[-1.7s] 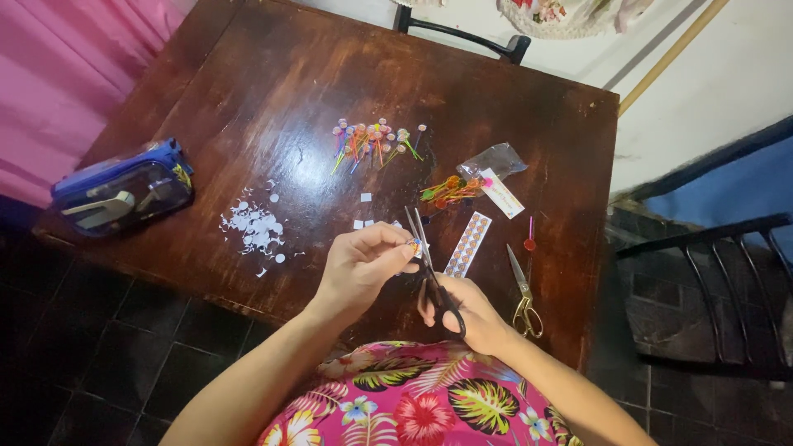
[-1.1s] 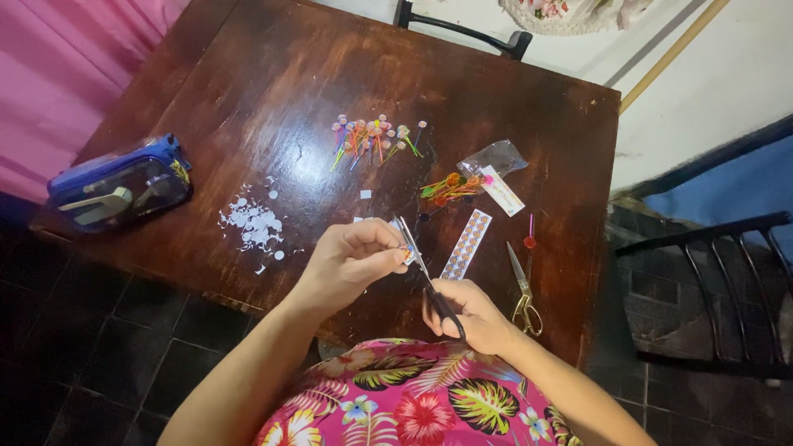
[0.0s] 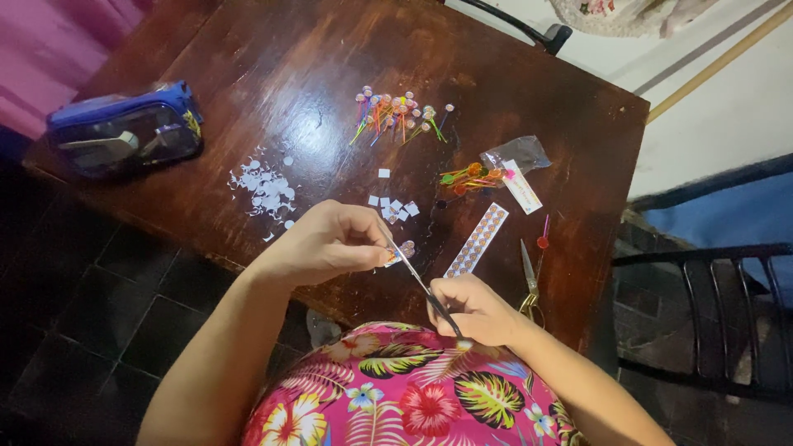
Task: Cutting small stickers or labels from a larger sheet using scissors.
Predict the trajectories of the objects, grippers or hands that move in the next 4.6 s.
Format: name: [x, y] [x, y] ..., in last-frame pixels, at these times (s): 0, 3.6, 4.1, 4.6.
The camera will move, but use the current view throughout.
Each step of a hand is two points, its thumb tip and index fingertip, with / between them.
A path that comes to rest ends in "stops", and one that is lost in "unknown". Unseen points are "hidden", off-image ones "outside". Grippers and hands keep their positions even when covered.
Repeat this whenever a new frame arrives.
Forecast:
black-handled scissors: [426, 292] hidden hidden [532, 285]
left hand: [383, 258]/[380, 258] [394, 223]/[390, 221] [387, 218]/[387, 211] [378, 218]/[381, 217]

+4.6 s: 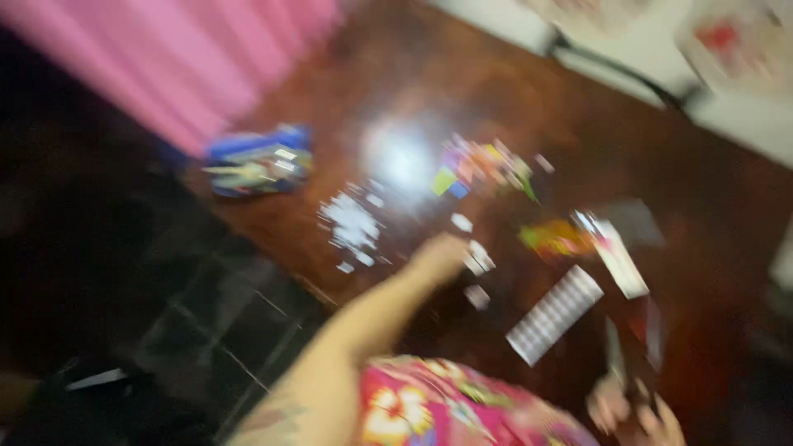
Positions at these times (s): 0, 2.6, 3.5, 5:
black-handled scissors: [623, 375] [537, 293] [494, 307] [500, 315]
small printed sticker: hidden [483, 250] [488, 271] [490, 280]
left hand: [463, 258]/[466, 257] [473, 252]/[478, 246] [478, 268]/[487, 268] [481, 289]/[489, 288]
right hand: outside/[619, 435] [506, 371]/[491, 353] [492, 359]/[479, 350] [509, 373]/[484, 357]

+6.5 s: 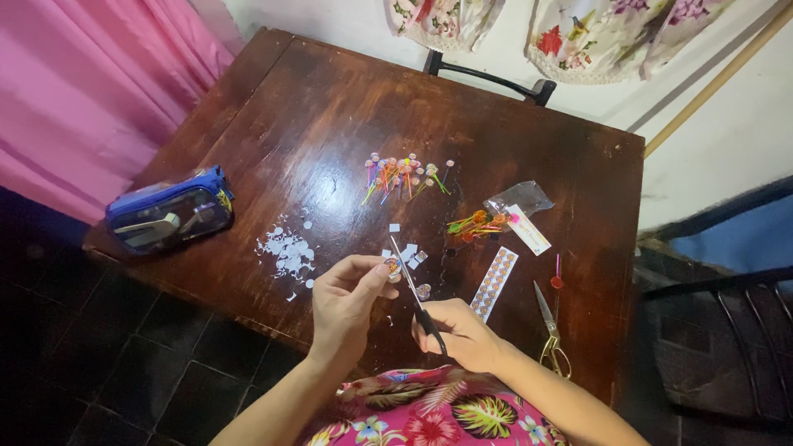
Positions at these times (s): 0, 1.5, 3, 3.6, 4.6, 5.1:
left hand: [382, 268]/[390, 267] [384, 274]/[388, 272] [386, 274]/[389, 274] [390, 278]/[394, 277] stops

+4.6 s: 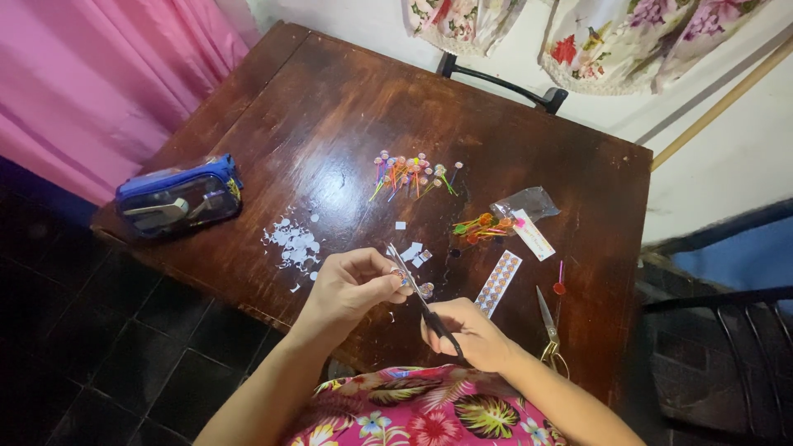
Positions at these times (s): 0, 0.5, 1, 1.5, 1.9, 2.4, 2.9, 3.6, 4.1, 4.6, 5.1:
black-handled scissors: [424, 306] [423, 305] [425, 305] [423, 304] [423, 304] [421, 306] [423, 304] [422, 298] [422, 303] [415, 307] [406, 293]
small printed sticker: [401, 278] [404, 278] [405, 279] [403, 280] [403, 281] [403, 282] [402, 268] [399, 266] [396, 272] [388, 276] [344, 256]
left hand: [396, 278]/[396, 281] [397, 275]/[399, 277] [396, 274]/[398, 277] [394, 269]/[397, 273] [396, 273]/[397, 276] [393, 274]/[394, 276] [401, 275]/[404, 274] [398, 269]/[403, 269] [392, 272]/[395, 274] [383, 276]/[383, 278] [334, 262]/[337, 261]
right hand: [438, 347]/[442, 347] [441, 345]/[439, 349] [433, 345]/[439, 345] [432, 343]/[441, 346] [437, 345]/[437, 347] [432, 346]/[442, 348] [433, 344]/[436, 346] [437, 340]/[435, 343] [436, 344]/[441, 347] [428, 344]/[437, 348] [400, 296]/[408, 309]

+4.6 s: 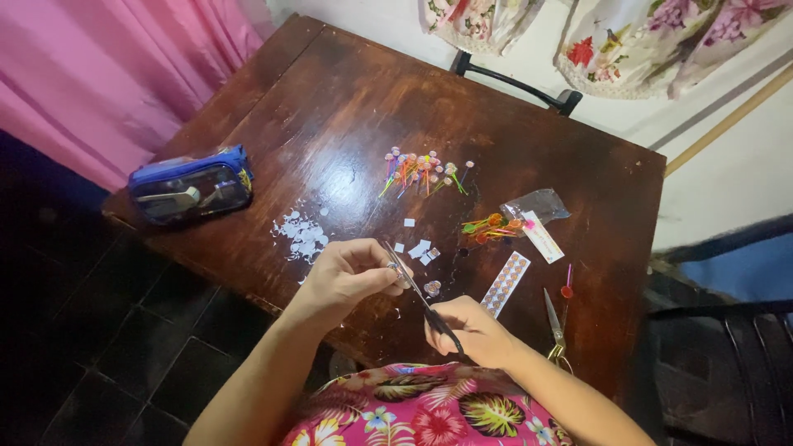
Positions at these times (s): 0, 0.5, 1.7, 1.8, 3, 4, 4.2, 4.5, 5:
black-handled scissors: [424, 304] [414, 289] [403, 255] [407, 253] [390, 271] [391, 266] stops
small printed sticker: [398, 271] [354, 250] [345, 248] [350, 249] [364, 230] [376, 241] stops
left hand: [393, 271]/[393, 274] [344, 256]/[347, 254] [340, 251]/[341, 244] [346, 249]/[346, 244] [349, 236]/[352, 231] [364, 241]/[367, 242] stops
right hand: [437, 341]/[444, 345] [408, 292]/[415, 305] [405, 257]/[400, 260] [408, 259]/[404, 261] [396, 311]/[390, 313] [402, 306]/[396, 310] [404, 305]/[399, 313] stops

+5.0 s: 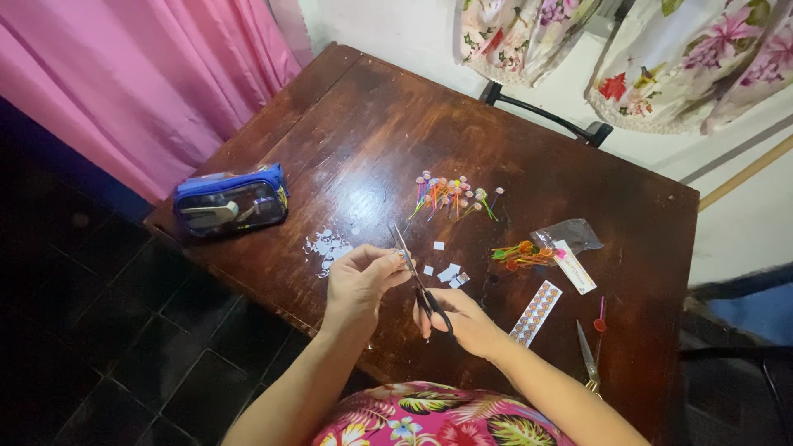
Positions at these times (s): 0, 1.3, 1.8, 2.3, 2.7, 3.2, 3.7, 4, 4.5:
black-handled scissors: [419, 282] [420, 285] [422, 285] [421, 287] [420, 292] [411, 297] [418, 274] [485, 269] [532, 329]
small printed sticker: [404, 256] [409, 259] [407, 260] [406, 263] [403, 268] [387, 268] [371, 278] [450, 331] [465, 318]
left hand: [394, 256]/[396, 258] [399, 261]/[404, 262] [398, 261]/[401, 262] [396, 262]/[400, 263] [393, 266]/[395, 266] [380, 267]/[379, 270] [370, 281]/[369, 285] [448, 331]/[441, 328] [464, 321]/[455, 317]
right hand: [430, 320]/[430, 331] [429, 323]/[420, 331] [433, 324]/[428, 334] [434, 327]/[431, 337] [436, 331]/[432, 336] [424, 331]/[427, 338] [421, 287]/[431, 301] [486, 305]/[499, 312] [528, 366]/[529, 371]

